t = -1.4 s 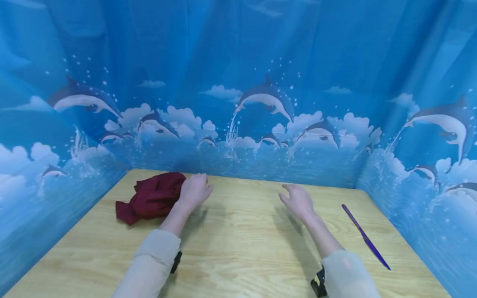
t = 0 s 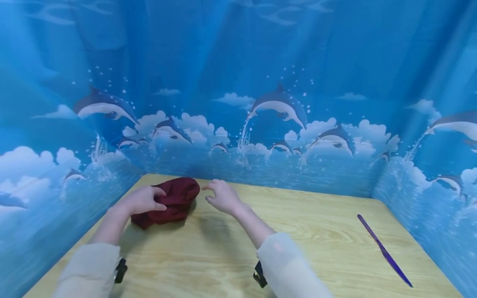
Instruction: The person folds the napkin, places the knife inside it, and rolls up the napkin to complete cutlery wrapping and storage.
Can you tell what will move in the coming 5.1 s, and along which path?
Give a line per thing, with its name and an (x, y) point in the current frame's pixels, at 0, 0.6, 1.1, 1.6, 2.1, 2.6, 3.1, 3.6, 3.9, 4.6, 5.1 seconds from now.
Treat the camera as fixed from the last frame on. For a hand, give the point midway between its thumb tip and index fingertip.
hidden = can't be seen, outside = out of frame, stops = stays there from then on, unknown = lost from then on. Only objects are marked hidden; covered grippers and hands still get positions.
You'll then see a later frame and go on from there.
dark red cloth napkin: (170, 203) (165, 207) (171, 210) (198, 206) (216, 194) (240, 184) (249, 198) (256, 211) (257, 216) (258, 217) (250, 207)
left hand: (167, 202) (169, 194) (173, 199) (164, 202) (168, 180) (177, 167) (199, 160) (229, 163) (234, 165) (229, 169) (215, 165)
right hand: (202, 194) (187, 196) (200, 184) (215, 157) (242, 143) (274, 131) (295, 155) (280, 181) (247, 188) (255, 200) (287, 202)

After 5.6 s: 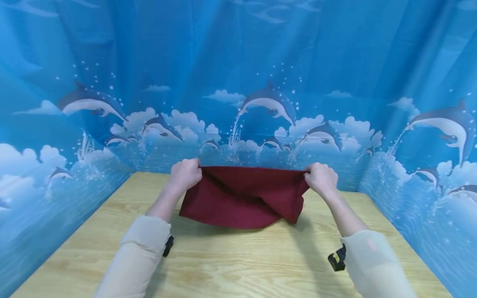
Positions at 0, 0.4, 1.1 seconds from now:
dark red cloth napkin: (244, 196) (255, 184) hidden
left hand: (199, 170) (184, 176) unknown
right hand: (305, 173) (330, 147) unknown

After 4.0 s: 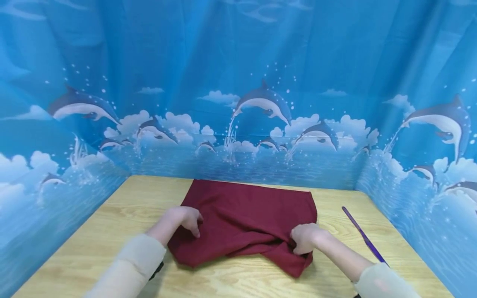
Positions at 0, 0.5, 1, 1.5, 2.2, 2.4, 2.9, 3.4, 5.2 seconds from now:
left hand: (199, 229) (200, 232) (217, 257) (223, 246) (238, 225) (241, 228) (207, 232) (187, 222) unknown

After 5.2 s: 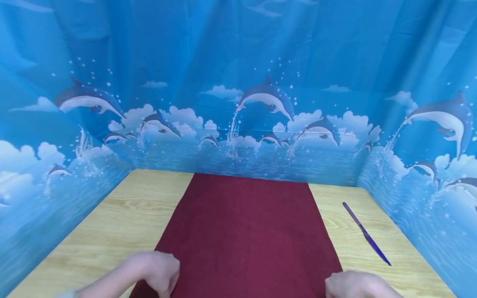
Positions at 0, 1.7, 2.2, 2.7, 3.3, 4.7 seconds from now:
dark red cloth napkin: hidden (247, 233) (247, 234) (244, 233) (233, 230) (223, 225)

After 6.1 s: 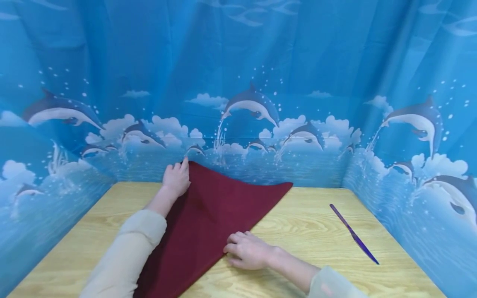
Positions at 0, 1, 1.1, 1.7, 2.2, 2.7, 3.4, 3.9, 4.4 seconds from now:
dark red cloth napkin: (205, 223) (209, 222) (209, 223) (209, 225) (208, 223) (209, 224) (220, 224) (229, 224) (237, 226)
left hand: (188, 173) (188, 194) (187, 195) (186, 240) (201, 272) (191, 278) (185, 275) (182, 263) (180, 253)
right hand: (226, 258) (230, 258) (231, 257) (243, 231) (254, 217) (259, 216) (277, 225) (286, 233) (291, 250)

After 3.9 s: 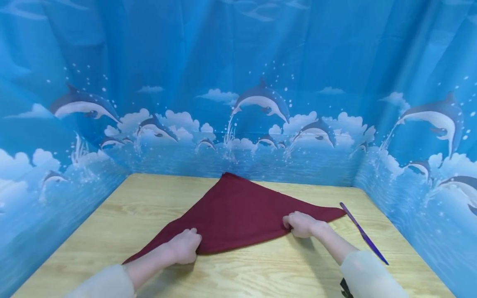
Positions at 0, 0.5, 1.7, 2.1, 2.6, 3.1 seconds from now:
dark red cloth napkin: (236, 217) (244, 219) (247, 229) stops
left hand: (191, 252) (189, 242) (190, 249) (185, 243) (183, 243) (176, 249)
right hand: (293, 229) (297, 246) (302, 259) (306, 259) (313, 258) (333, 230)

